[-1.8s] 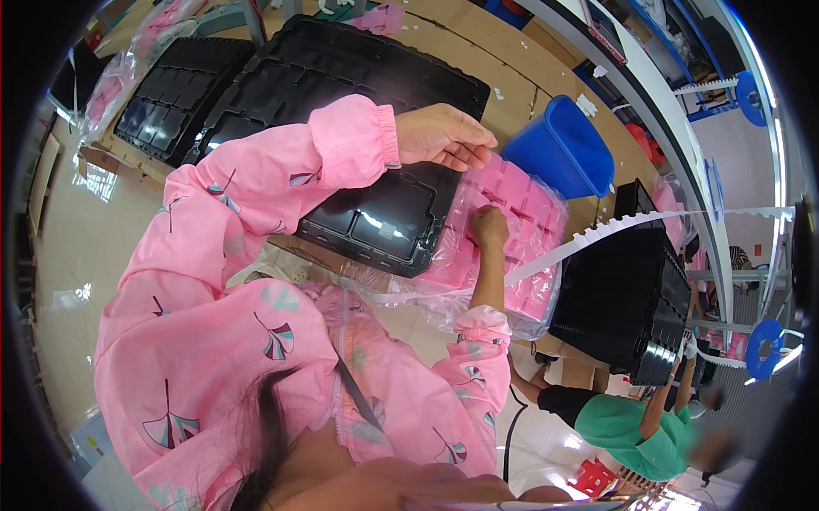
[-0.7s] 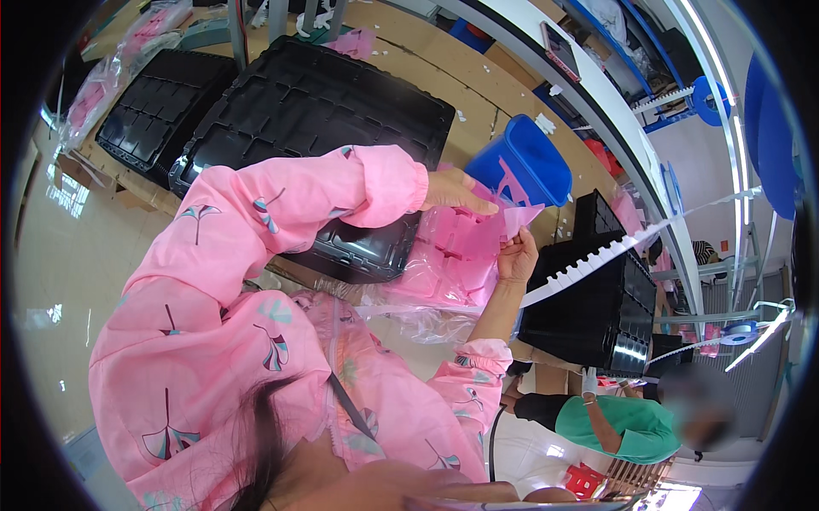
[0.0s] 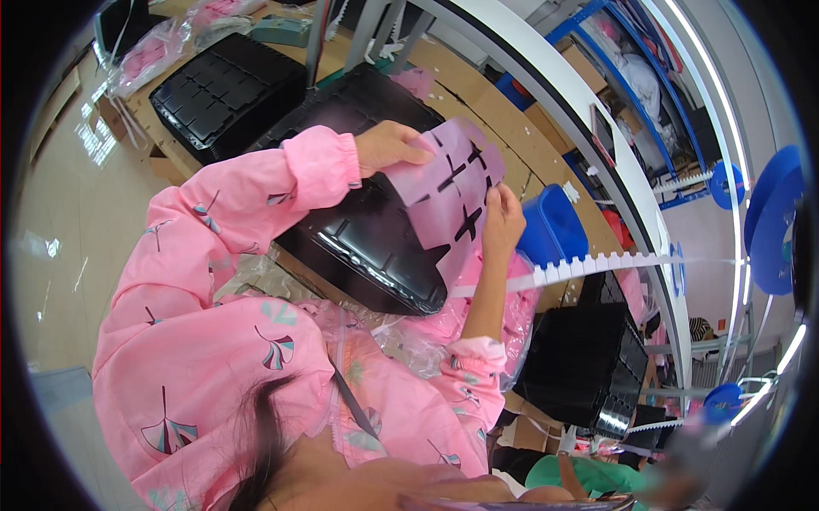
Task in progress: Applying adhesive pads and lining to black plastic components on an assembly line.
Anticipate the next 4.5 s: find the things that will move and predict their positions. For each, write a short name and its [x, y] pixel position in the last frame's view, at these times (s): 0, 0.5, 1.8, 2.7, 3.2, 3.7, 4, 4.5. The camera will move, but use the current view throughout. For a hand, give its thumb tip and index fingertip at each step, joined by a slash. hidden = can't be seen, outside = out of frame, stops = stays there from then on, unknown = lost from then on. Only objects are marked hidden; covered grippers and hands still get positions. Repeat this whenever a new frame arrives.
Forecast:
pink slotted foam sheet: [450, 192] [422, 184] [386, 184] [375, 175] stops
left hand: [429, 158]/[431, 157] [371, 155]/[377, 151] [310, 143]/[320, 130] [293, 153]/[306, 143] [302, 130]/[303, 118] [378, 138]/[380, 110] [389, 126]/[387, 96] [385, 125]/[370, 92]
right hand: [492, 191]/[499, 189] [485, 243]/[499, 247] [461, 258]/[476, 246] [460, 239]/[466, 235] [471, 220]/[484, 218] [450, 174]/[468, 171] [454, 162]/[477, 163] [455, 167]/[486, 177]

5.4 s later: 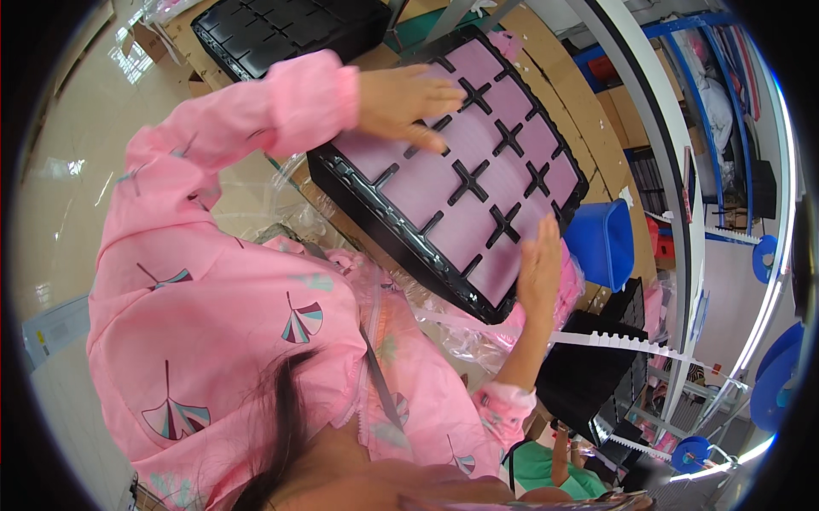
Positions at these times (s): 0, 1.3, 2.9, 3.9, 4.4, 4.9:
left hand: [432, 153]/[455, 102] [333, 217]/[372, 155] [493, 116]/[495, 76] [479, 107]/[468, 60] [434, 103]/[438, 66] [500, 91]/[494, 59]
right hand: [522, 240]/[543, 219] [468, 302]/[480, 279] [554, 172]/[562, 173] [559, 188]/[566, 193] [548, 259]/[556, 250] [542, 259]/[553, 250]

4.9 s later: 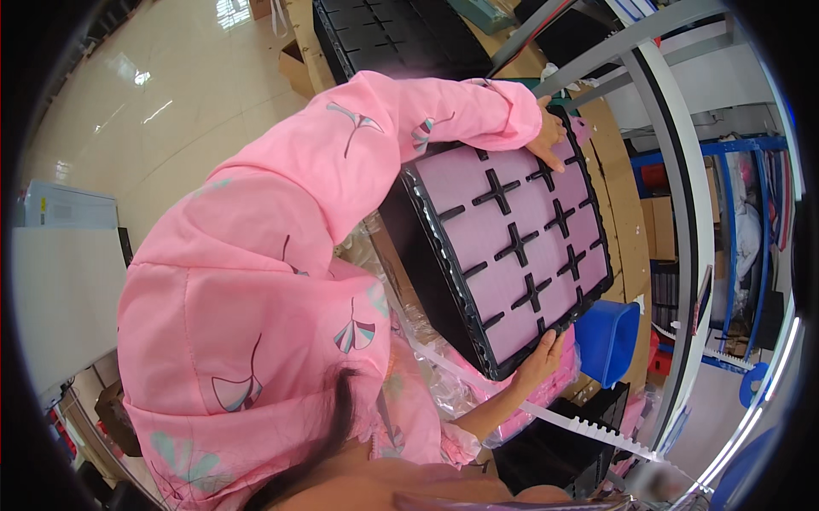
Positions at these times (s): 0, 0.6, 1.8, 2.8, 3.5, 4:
pink slotted foam sheet: [514, 233] [514, 233] [514, 233] [514, 233] [541, 233] hidden
black plastic tray: [512, 235] [512, 235] [512, 235] [512, 235] [536, 237] outside
left hand: [557, 168]/[558, 138] [400, 239]/[445, 186] [382, 234]/[445, 186] [408, 246]/[446, 203] [473, 264]/[503, 260] outside
right hand: [550, 331]/[561, 326] [487, 354]/[503, 341] [482, 354]/[492, 340] [519, 372]/[530, 365] [571, 388]/[582, 370] [560, 342]/[569, 326]

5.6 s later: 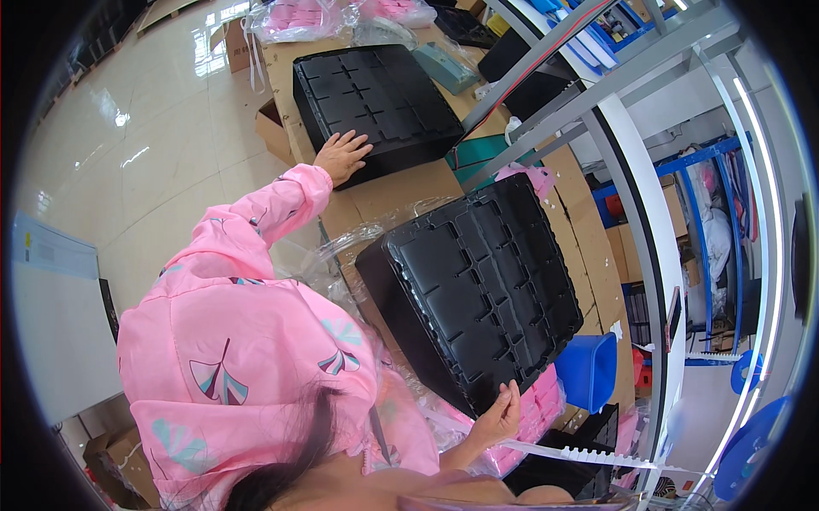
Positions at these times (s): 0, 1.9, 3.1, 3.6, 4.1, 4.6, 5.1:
black plastic tray: [374, 102] [394, 142] stops
white strip of adhesive pads: [586, 455] [634, 428] [548, 401] [540, 400] [534, 376] stops
left hand: [361, 164]/[368, 146] [579, 412]/[577, 399] [528, 409]/[521, 402] [526, 399]/[520, 397] [524, 383]/[519, 376] [525, 384]/[520, 375] unknown

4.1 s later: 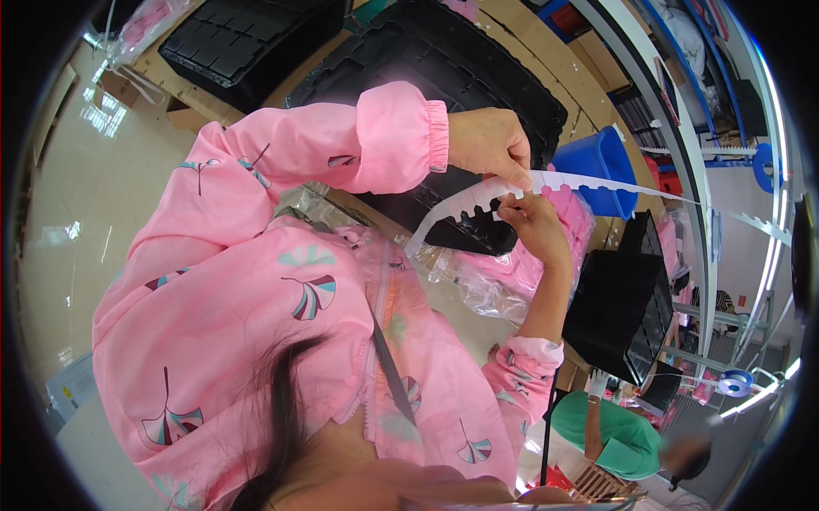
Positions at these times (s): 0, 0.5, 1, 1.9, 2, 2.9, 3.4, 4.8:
white strip of adhesive pads: [535, 181] [531, 182] [532, 187] [535, 187] [536, 188] [540, 196] [543, 195] [541, 146]
right hand: [505, 211]/[504, 208] [494, 205]/[496, 201] [493, 211]/[497, 207] [502, 214]/[500, 208] [498, 215]/[497, 210] [511, 215]/[523, 209] [502, 209]/[520, 204] [558, 192]/[562, 193]

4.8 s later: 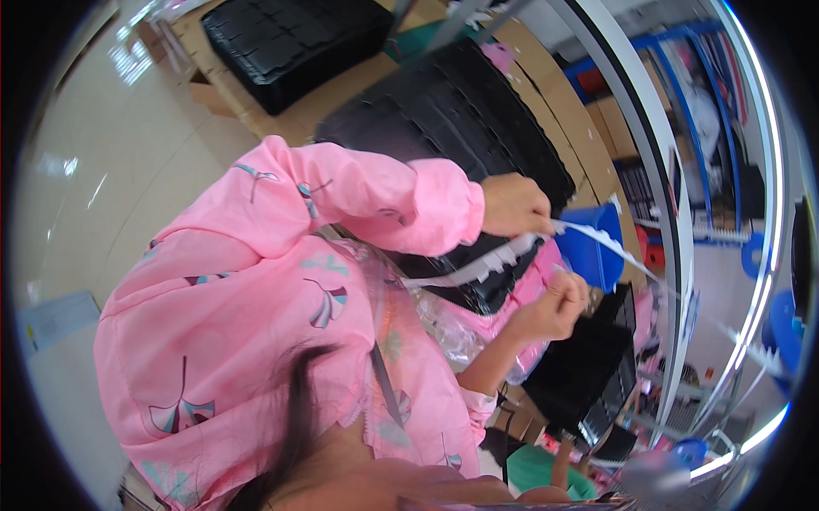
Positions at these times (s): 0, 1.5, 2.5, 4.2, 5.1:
small white adhesive pad: [559, 271] [374, 139] stops
small white adhesive pad: hidden hidden [522, 244] [560, 185] [560, 185]
right hand: [553, 270]/[557, 272] [541, 233]/[545, 223] [513, 253]/[518, 254] [561, 247]/[566, 244] [501, 262]/[511, 263]

